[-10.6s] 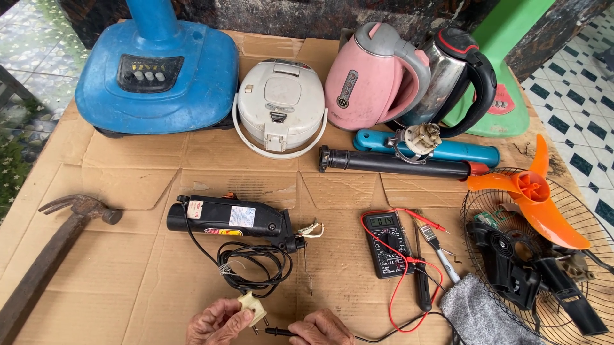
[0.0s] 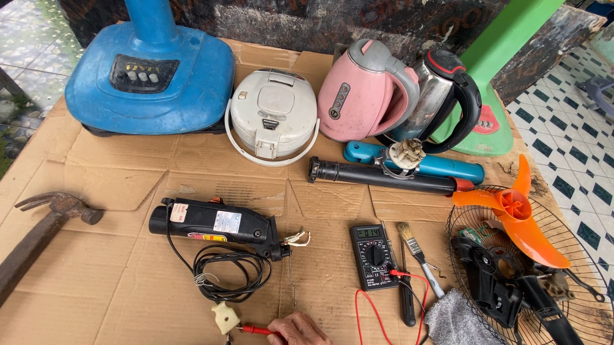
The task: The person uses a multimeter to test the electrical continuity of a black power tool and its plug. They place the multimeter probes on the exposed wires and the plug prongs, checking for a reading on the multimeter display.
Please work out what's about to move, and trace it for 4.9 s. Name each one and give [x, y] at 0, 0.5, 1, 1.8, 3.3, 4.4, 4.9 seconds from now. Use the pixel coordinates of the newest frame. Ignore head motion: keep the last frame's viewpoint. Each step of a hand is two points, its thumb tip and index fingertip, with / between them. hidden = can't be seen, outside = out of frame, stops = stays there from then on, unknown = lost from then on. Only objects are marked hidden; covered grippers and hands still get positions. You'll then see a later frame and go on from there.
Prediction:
red multimeter probe: [258, 331] [257, 329] [310, 267] [308, 258] [308, 257] [316, 252] [318, 250]
right hand: [280, 331]/[271, 333] [277, 331]/[270, 333] [321, 277]/[318, 270] [314, 264]/[311, 257] [312, 263]/[312, 257] [321, 261]/[320, 254] [322, 257]/[320, 250]

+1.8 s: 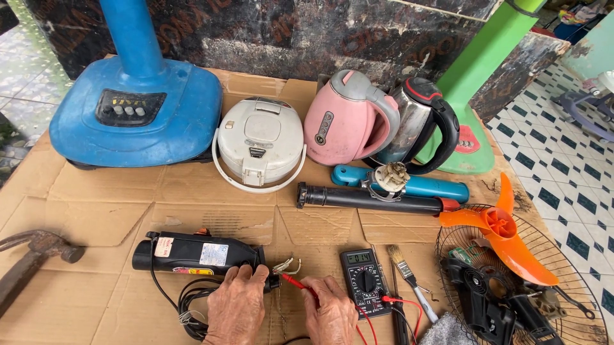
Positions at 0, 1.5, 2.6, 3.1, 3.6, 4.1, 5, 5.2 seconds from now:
red multimeter probe: [298, 285] [299, 283] [307, 277] stops
left hand: [250, 297]/[262, 276] [254, 297]/[262, 281] [267, 281]/[276, 270] [273, 278]/[280, 268] [265, 286]/[272, 270] [260, 293]/[266, 281] [261, 297]/[268, 284] [256, 297]/[258, 280]
right hand: [305, 290]/[302, 283] [303, 289]/[303, 283] [313, 286]/[312, 278] [313, 282]/[311, 275] [313, 284]/[310, 275] [313, 285]/[311, 278] [311, 286]/[308, 279] [313, 282]/[312, 276]

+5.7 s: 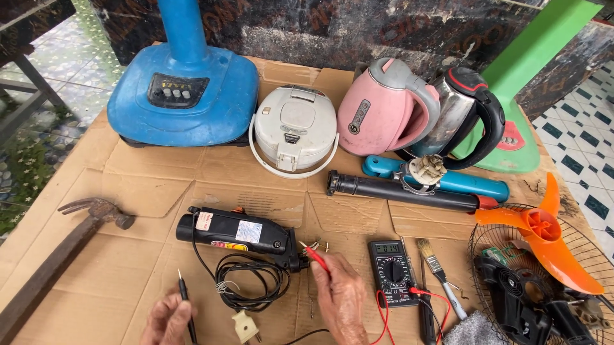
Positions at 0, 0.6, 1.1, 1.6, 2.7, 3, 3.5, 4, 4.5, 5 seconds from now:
black power tool with exposed wires: [239, 234] [235, 231] [228, 233] [234, 202] [239, 196] stops
black multimeter probe: [185, 299] [193, 260] [186, 252] [198, 214] [270, 283] [279, 276] [281, 273] stops
red multimeter probe: [319, 260] [284, 242] [267, 260] [260, 245] [310, 263] [312, 268] [309, 271] stops
left hand: [186, 304]/[189, 315] [191, 241]/[186, 238] [186, 237]/[181, 238] [203, 201]/[199, 198] [267, 288]/[262, 289] [276, 282]/[270, 286] [274, 285]/[273, 291] [271, 296]/[275, 294] [270, 302]/[274, 291] [279, 316]/[279, 282]
right hand: [315, 262]/[311, 250] [287, 252]/[286, 232] [278, 264]/[273, 240] [271, 255]/[271, 227] [314, 268]/[312, 265] [317, 272]/[313, 269] [314, 275]/[310, 273] stops

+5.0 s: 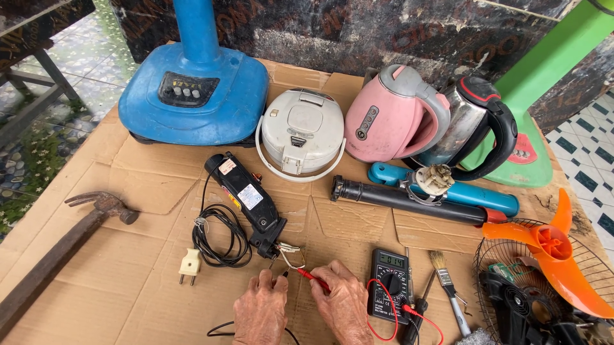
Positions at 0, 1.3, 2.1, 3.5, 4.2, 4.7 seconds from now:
black multimeter probe: [284, 275] [281, 278] [280, 283] [268, 293] [271, 291] [272, 285]
left hand: [278, 320]/[279, 285] [275, 302]/[273, 293] [277, 292]/[271, 294] [267, 297]/[265, 297] [271, 295]/[270, 297] [270, 288]/[269, 290]

